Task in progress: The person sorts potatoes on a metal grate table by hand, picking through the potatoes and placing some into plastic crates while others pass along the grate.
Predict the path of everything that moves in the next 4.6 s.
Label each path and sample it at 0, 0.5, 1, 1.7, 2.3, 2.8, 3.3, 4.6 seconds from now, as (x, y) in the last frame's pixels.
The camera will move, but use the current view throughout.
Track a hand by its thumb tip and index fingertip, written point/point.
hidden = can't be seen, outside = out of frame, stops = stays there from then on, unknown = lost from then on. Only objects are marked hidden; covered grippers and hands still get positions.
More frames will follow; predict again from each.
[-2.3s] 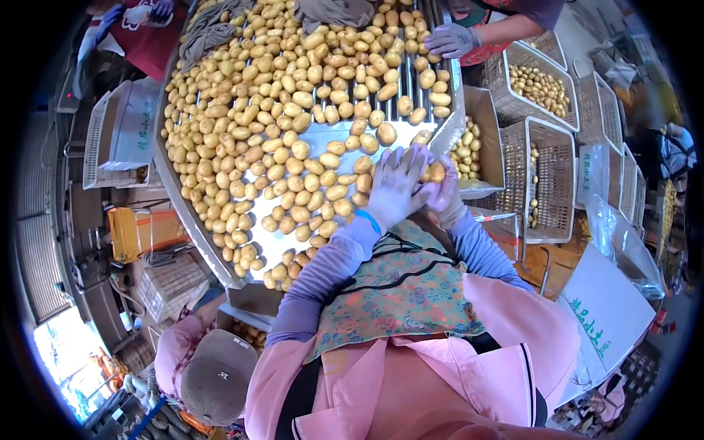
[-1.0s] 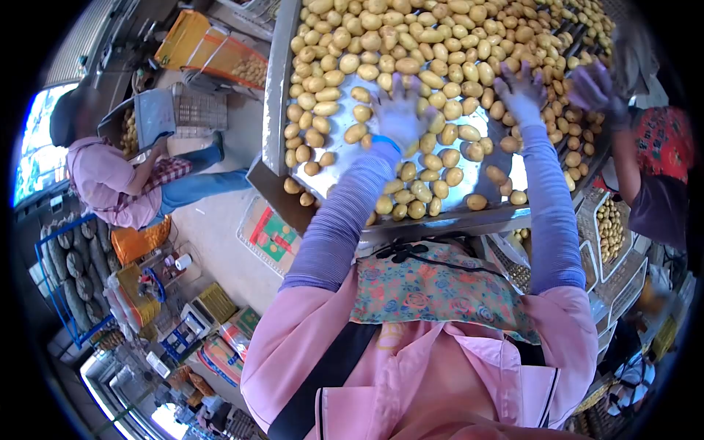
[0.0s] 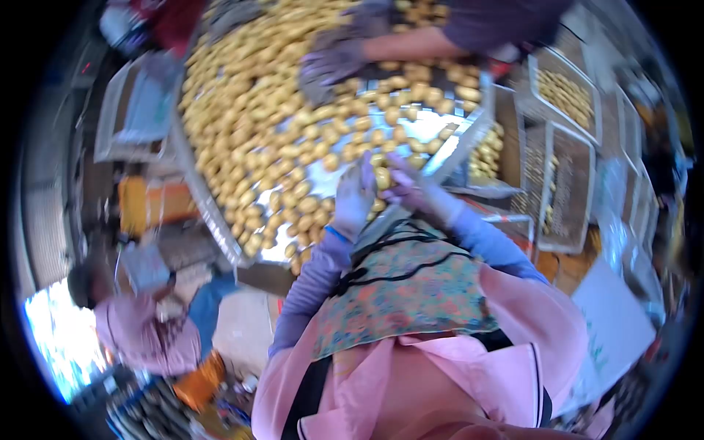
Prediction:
yellow potato: (382, 177) (591, 101) hidden hidden hidden hidden hidden hidden
left hand: (376, 178)/(369, 155) (296, 209)/(278, 192) (317, 228)/(297, 206) (338, 169)/(315, 152) (339, 197)/(317, 175) (355, 176)/(331, 152) (324, 211)/(302, 196) (311, 185)/(283, 176)
right hand: (395, 174)/(386, 161) (572, 106)/(592, 103) (370, 195)/(347, 171) (323, 97)/(314, 89) (343, 106)/(343, 98) (418, 167)/(405, 143) (353, 221)/(337, 214) (328, 104)/(327, 97)

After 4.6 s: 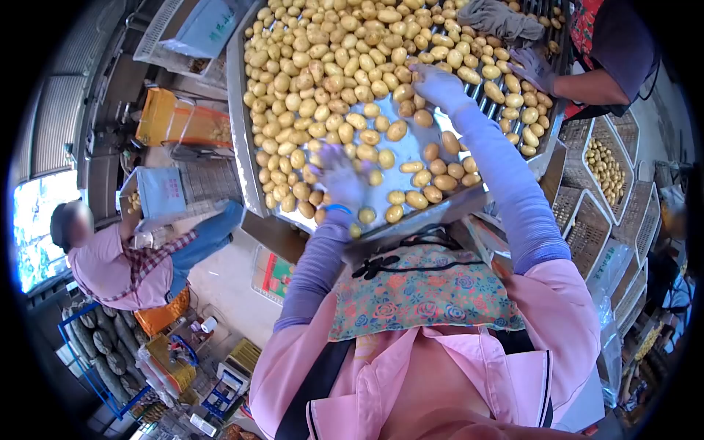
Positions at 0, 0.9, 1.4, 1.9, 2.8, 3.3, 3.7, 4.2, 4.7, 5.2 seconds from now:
brownish potato: hidden (478, 123) (484, 128) (616, 192) hidden hidden hidden hidden hidden hidden
left hand: (361, 157)/(336, 138) (418, 74)/(406, 69) (429, 107)/(421, 90) (510, 205)/(518, 168) (304, 182)/(284, 164) (376, 205)/(373, 174) (367, 204)/(361, 175) (407, 181)/(398, 148) (359, 200)/(349, 171) (400, 158)/(389, 129)
right hand: (412, 88)/(412, 80) (579, 158)/(586, 147) (480, 128)/(481, 109) (603, 199)/(596, 176) (541, 174)/(549, 161) (422, 197)/(414, 162) (422, 157)/(415, 145) (435, 119)/(432, 98) (448, 134)/(447, 119) (446, 181)/(445, 159)

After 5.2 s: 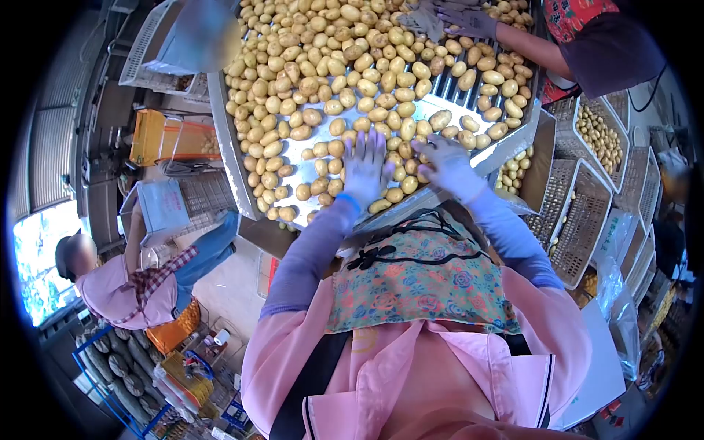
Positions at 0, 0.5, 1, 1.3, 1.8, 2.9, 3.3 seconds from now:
yellow potato: hidden hidden hidden hidden hidden (333, 75) (314, 120)
left hand: (383, 146)/(368, 119) (351, 171)/(327, 141) (405, 177)/(406, 150) (342, 183)/(334, 158) (348, 135)/(323, 118) (355, 82)/(345, 64) (324, 119)/(311, 106)
right hand: (430, 163)/(426, 140) (408, 170)/(407, 143) (460, 134)/(457, 116) (421, 133)/(416, 114) (552, 157)/(568, 151) (426, 100)/(430, 94) (362, 68)/(357, 63)

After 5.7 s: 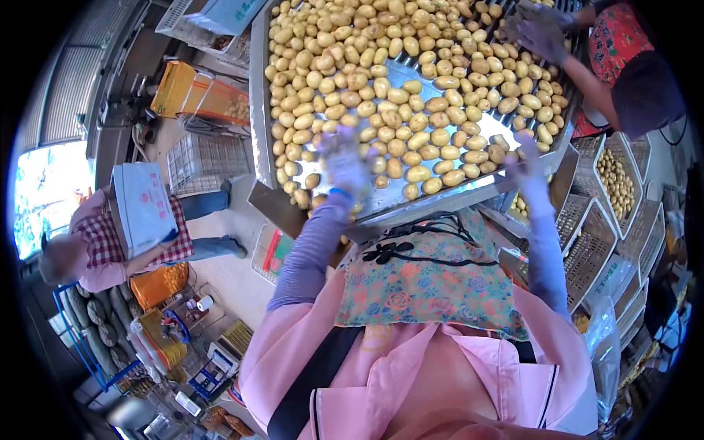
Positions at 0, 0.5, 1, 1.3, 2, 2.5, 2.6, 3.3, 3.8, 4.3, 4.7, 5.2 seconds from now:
yellow potato: hidden hidden hidden hidden hidden hidden hidden (486, 108) (663, 210) hidden hidden hidden
left hand: (373, 153)/(351, 129) (333, 162)/(310, 143) (398, 119)/(383, 95) (365, 191)/(362, 164) (422, 167)/(417, 133) (379, 126)/(356, 106) (418, 144)/(406, 117) (401, 165)/(405, 138) (388, 122)/(372, 98) (343, 159)/(330, 135) (351, 115)/(331, 94) (395, 181)/(395, 152)
right hand: (515, 162)/(518, 140) (387, 197)/(374, 179) (477, 104)/(484, 83) (466, 158)/(462, 129) (453, 102)/(452, 95) (526, 203)/(525, 185) (508, 169)/(512, 146) (482, 117)/(481, 108) (633, 191)/(649, 193) (402, 191)/(389, 164) (492, 86)/(488, 76) (461, 115)/(464, 97)

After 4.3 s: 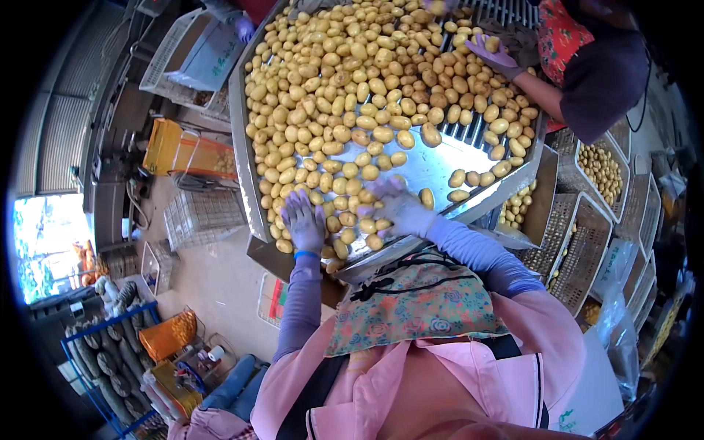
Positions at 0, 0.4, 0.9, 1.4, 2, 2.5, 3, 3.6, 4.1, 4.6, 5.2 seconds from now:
round brownish potato: hidden hidden (437, 144) (460, 159) (488, 178) (478, 204) (617, 182) hidden hidden hidden hidden
yellow potato: hidden hidden hidden hidden hidden (454, 165) (624, 192) hidden hidden hidden hidden
left hand: (328, 208)/(312, 188) (330, 165)/(309, 147) (379, 222)/(375, 194) (400, 161)/(395, 137) (427, 117)/(436, 109) (458, 175)/(460, 147) (439, 228)/(448, 198) (372, 227)/(359, 198) (398, 185)/(382, 158) (369, 218)/(350, 193) (392, 208)/(380, 178)
right hand: (387, 230)/(371, 207) (456, 113)/(452, 104) (432, 148)/(432, 129) (403, 136)/(398, 127) (501, 156)/(490, 150) (499, 184)/(481, 174) (626, 203)/(613, 183) (431, 197)/(427, 173) (427, 150)/(432, 123) (395, 218)/(382, 199) (420, 169)/(422, 134)

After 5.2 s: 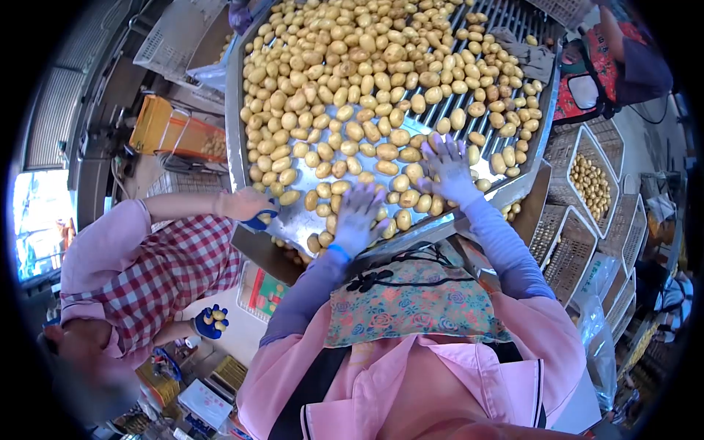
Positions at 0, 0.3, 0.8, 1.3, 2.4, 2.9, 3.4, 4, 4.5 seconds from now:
left hand: (387, 210)/(378, 179) (327, 206)/(306, 187) (345, 162)/(315, 148) (321, 183)/(299, 166) (384, 208)/(386, 189) (391, 207)/(389, 185) (380, 236)/(384, 208) (426, 215)/(425, 181) (388, 193)/(364, 167)
right hand: (418, 172)/(424, 138) (376, 229)/(363, 207) (412, 167)/(404, 159) (566, 220)/(583, 214) (491, 265)/(492, 254) (568, 228)/(582, 218) (425, 209)/(425, 181) (447, 147)/(450, 134) (475, 129)/(485, 120)

